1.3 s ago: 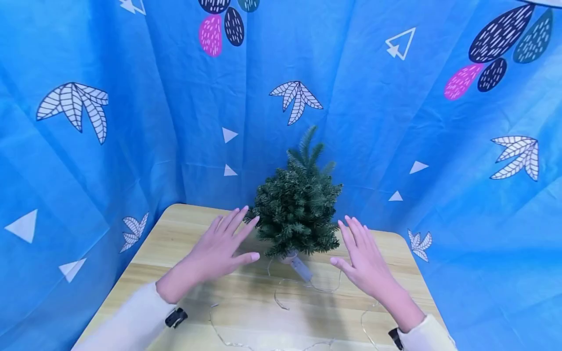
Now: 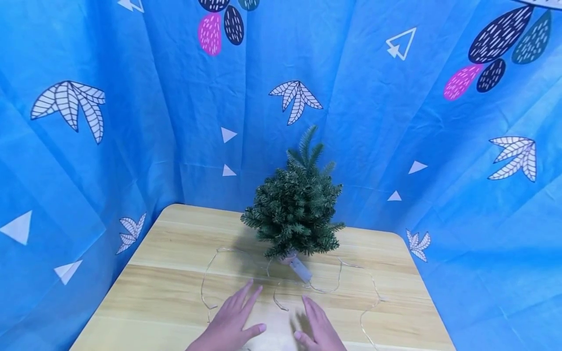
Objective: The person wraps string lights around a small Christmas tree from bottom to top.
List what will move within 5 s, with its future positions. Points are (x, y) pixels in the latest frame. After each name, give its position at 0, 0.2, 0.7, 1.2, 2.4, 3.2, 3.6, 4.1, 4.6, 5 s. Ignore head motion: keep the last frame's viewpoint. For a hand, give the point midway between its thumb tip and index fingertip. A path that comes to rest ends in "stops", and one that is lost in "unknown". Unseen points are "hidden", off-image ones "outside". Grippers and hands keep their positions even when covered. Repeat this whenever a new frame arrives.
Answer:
white string lights: (285, 343) (285, 343) (285, 343) (283, 342) (295, 313) (310, 282) (315, 269) (317, 251) (331, 242) (342, 245)
left hand: (258, 307) (262, 320) (267, 341) outside (255, 321) (237, 303) (221, 282) (225, 251) (245, 234) (256, 236)
right hand: (296, 314) (289, 326) outside (288, 345) (311, 310) (360, 276) (386, 265) (405, 257) (425, 253) (434, 252)

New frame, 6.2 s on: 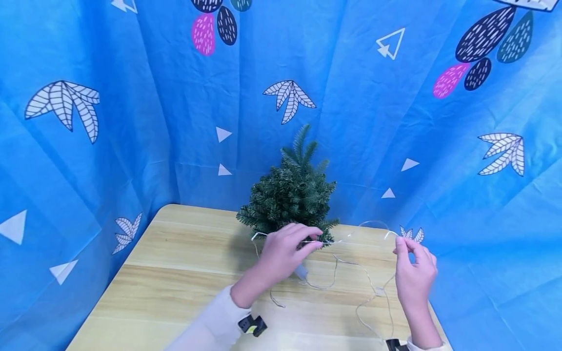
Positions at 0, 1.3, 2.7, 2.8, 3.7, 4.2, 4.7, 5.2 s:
white string lights: (344, 239) (373, 225) (383, 212) (383, 212) (377, 221) (361, 214) (355, 208) (336, 204)
left hand: (319, 240) (374, 217) (374, 179) (373, 179) (386, 198) (390, 185) (374, 158) (346, 128)
right hand: (397, 241) (381, 243) (393, 257) (393, 258) (391, 209) (386, 186) (379, 182) (367, 189)

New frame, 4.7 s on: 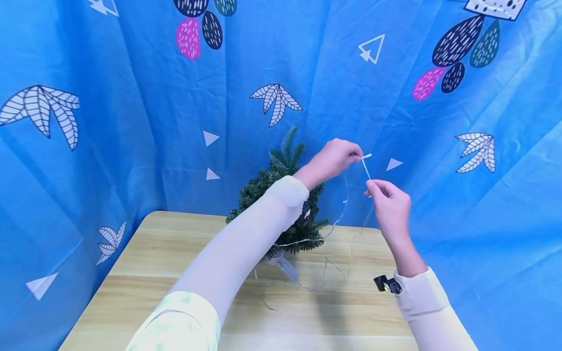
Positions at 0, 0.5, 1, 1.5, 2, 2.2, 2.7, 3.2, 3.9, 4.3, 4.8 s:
white string lights: (343, 208) (326, 205) (322, 206) (319, 201) (315, 203) (315, 202) (301, 196) (283, 207) (277, 199) (260, 209) (247, 225)
left hand: (360, 159) (332, 130) (317, 122) (296, 116) (275, 125) (273, 125) (264, 137) (256, 156) (252, 153) (247, 159) (247, 172)
right hand: (366, 182) (354, 189) (340, 192) (334, 200) (325, 206) (326, 203) (306, 209) (279, 223) (272, 207) (252, 226) (238, 246)

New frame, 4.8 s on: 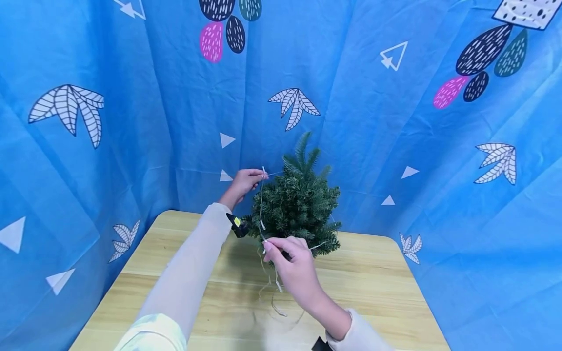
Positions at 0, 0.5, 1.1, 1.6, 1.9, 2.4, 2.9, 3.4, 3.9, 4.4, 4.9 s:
white string lights: (263, 228) (263, 230) (264, 236) (261, 248) (266, 246) (281, 235) (288, 229) (294, 228) (304, 231) (316, 226) (323, 244)
left hand: (262, 175) (250, 180) (257, 246) (243, 233) (234, 225) (228, 220) (226, 214) (230, 218) (256, 226) (311, 222) (371, 218)
right hand: (258, 250) (255, 258) (261, 263) (263, 271) (281, 272) (325, 255) (351, 251) (365, 247) (372, 237) (378, 226) (386, 220)

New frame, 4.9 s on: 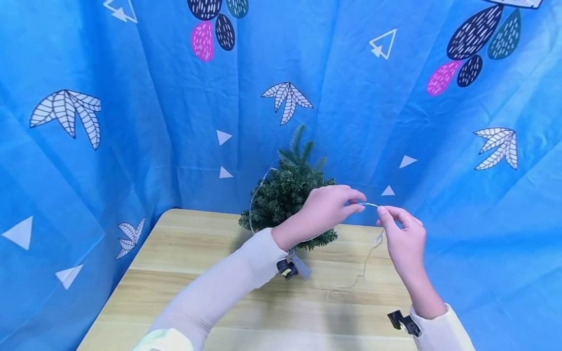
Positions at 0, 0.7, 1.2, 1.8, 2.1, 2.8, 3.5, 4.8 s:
white string lights: (316, 234) (324, 231) (324, 213) (321, 209) (319, 210) (321, 213) (311, 224) (304, 223)
left hand: (362, 207) (378, 197) (371, 178) (356, 162) (347, 158) (346, 164) (358, 176) (306, 117)
right hand: (377, 209) (380, 208) (372, 216) (352, 229) (347, 231) (356, 200) (355, 182) (321, 170)

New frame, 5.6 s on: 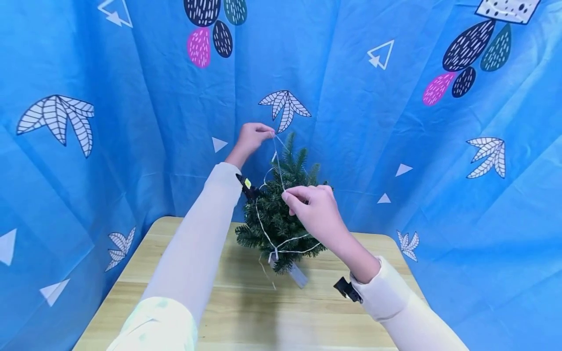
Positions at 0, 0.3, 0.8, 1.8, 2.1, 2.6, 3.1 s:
white string lights: (279, 200) (280, 201) (279, 205) (284, 218) (290, 219) (289, 215) (291, 213)
left hand: (271, 132) (261, 143) (263, 152) (278, 204) (282, 218) stops
right hand: (279, 195) (280, 211) (294, 232) (324, 238) (328, 227) (336, 198) (321, 172)

